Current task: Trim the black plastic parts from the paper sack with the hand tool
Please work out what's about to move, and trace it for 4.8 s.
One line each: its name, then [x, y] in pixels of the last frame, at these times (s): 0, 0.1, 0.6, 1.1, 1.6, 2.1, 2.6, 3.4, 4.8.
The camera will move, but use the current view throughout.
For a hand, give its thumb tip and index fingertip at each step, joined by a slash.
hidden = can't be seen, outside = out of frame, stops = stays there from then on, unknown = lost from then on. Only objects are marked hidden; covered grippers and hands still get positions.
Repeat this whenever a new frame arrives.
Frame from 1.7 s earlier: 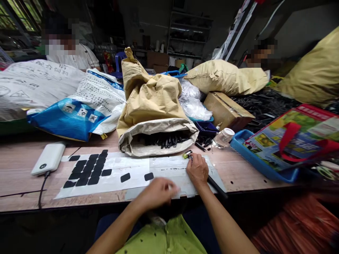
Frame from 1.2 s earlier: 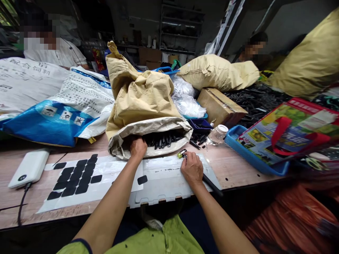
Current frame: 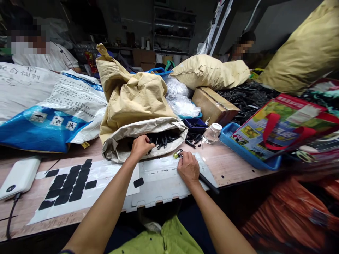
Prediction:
small hammer with yellow-green head and black handle: [198, 172] [197, 172] [197, 172] [197, 171] [192, 172] [174, 180] [184, 179] [177, 174] [183, 181]
black plastic pen-shaped part: [148, 144] [145, 148] [151, 166] stops
left hand: [152, 146]/[150, 143] [153, 149]/[149, 144] [154, 166]/[154, 162] [155, 166]/[154, 161] [153, 166]/[156, 163] [152, 166]/[155, 164] [152, 164]/[155, 164] [151, 165]/[156, 164] [154, 165]/[155, 164]
right hand: [182, 158]/[181, 154] [182, 158]/[181, 154] [181, 158]/[181, 154] [182, 158]/[181, 154] [181, 157]/[179, 151] [165, 165]/[161, 161] [173, 165]/[170, 161] [167, 159]/[163, 154] [172, 165]/[169, 162]

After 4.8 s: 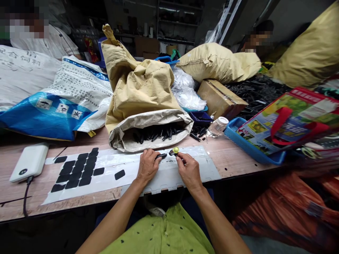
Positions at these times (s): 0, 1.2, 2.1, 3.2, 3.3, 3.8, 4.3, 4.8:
small hammer with yellow-green head and black handle: [189, 172] [189, 170] [188, 170] [201, 167] [200, 166] [201, 168] [201, 167] [197, 169]
black plastic pen-shaped part: [159, 156] [160, 157] [160, 158] [174, 211] [160, 212] hidden hidden hidden
black plastic pen-shaped part: hidden hidden hidden hidden hidden hidden [156, 153] [163, 166]
left hand: [160, 157]/[161, 155] [162, 159]/[163, 155] [162, 158]/[162, 156] [176, 209]/[173, 213] [167, 201]/[163, 213] [137, 137]/[135, 138] [159, 153]/[157, 153] [167, 168]/[166, 164]
right hand: [179, 156]/[175, 153] [179, 154]/[176, 150] [178, 155]/[174, 151] [184, 154]/[184, 150] [184, 154]/[184, 150] [185, 154]/[184, 150] [185, 154]/[184, 150] [188, 154]/[185, 148]

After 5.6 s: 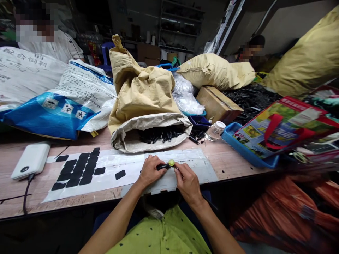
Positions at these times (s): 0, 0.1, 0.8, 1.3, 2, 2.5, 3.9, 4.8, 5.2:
small hammer with yellow-green head and black handle: [188, 183] [194, 179] [201, 169] [202, 170] [201, 169] [192, 177] [199, 166] stops
black plastic pen-shaped part: [162, 167] [163, 165] [146, 154] [149, 155] [162, 163] [162, 165] [161, 162] [167, 184] [171, 187]
left hand: [165, 169]/[166, 165] [166, 166]/[166, 165] [143, 149]/[149, 156] [148, 149]/[153, 157] [163, 163]/[165, 160] [162, 167]/[165, 164] [160, 157]/[162, 162] [169, 178]/[168, 183] [174, 185]/[174, 187]
right hand: [178, 169]/[174, 162] [184, 163]/[180, 157] [187, 156]/[185, 151] [187, 156]/[185, 151] [187, 156]/[185, 152] [182, 161]/[177, 156] [184, 156]/[182, 151] stops

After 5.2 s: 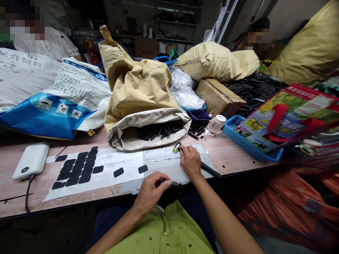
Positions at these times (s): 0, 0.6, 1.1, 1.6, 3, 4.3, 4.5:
black plastic pen-shaped part: hidden hidden [141, 139] [160, 160] [160, 160] [172, 201] hidden
left hand: [170, 182]/[171, 184] [170, 188]/[171, 195] [143, 141]/[143, 139] [162, 162]/[162, 158] [162, 162]/[162, 159] [172, 197]/[171, 203] [166, 199]/[166, 202]

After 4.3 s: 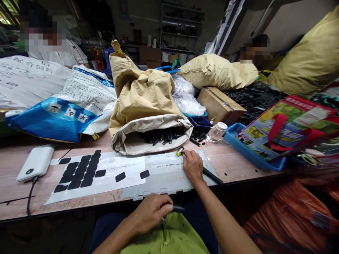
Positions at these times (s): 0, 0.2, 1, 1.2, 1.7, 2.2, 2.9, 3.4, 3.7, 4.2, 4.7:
small hammer with yellow-green head and black handle: [200, 167] [200, 167] [200, 167] [200, 168] [200, 168] [188, 176] [185, 181] [185, 183] [188, 183] [198, 171] [197, 171]
black plastic pen-shaped part: hidden hidden hidden [158, 150] [162, 165] [162, 166] [162, 167] [162, 167] [162, 168] [162, 167] [162, 171]
left hand: [173, 204]/[173, 210] [167, 206]/[167, 209] [157, 142]/[155, 142] [159, 152]/[157, 151] [164, 167]/[163, 164] [164, 168]/[164, 165] [164, 170]/[164, 166] [164, 170]/[163, 166] [163, 170]/[163, 167] [165, 169]/[163, 166] [164, 174]/[163, 171]
right hand: [185, 156]/[184, 151] [185, 156]/[184, 152] [185, 156]/[184, 152] [185, 156]/[184, 152] [186, 156]/[184, 152] [178, 163]/[174, 158] [174, 167]/[170, 163] [174, 168]/[169, 163] [178, 168]/[173, 163] [183, 160]/[180, 155] [182, 159]/[180, 154]

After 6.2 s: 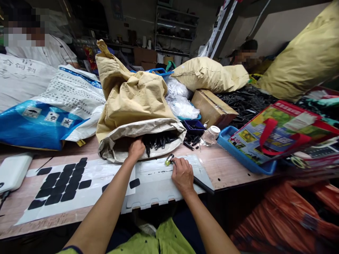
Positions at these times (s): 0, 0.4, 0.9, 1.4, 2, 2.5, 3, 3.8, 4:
small hammer with yellow-green head and black handle: [191, 176] [190, 176] [190, 176] [191, 176] [175, 192] [175, 194] [194, 178] stops
black plastic pen-shaped part: hidden hidden [138, 155] [156, 173] [154, 173] [154, 173] [156, 173] hidden hidden
left hand: [142, 142]/[144, 138] [140, 145]/[134, 145] [140, 158]/[141, 155] [155, 176]/[155, 171] [156, 176]/[155, 172] [155, 176]/[156, 172] [155, 176]/[156, 173] [160, 225]/[161, 218] [166, 208]/[166, 206]
right hand: [175, 165]/[173, 160] [175, 165]/[173, 160] [175, 165]/[173, 160] [176, 165]/[175, 161] [164, 176]/[158, 170] [166, 177]/[161, 171] [180, 164]/[176, 159] stops

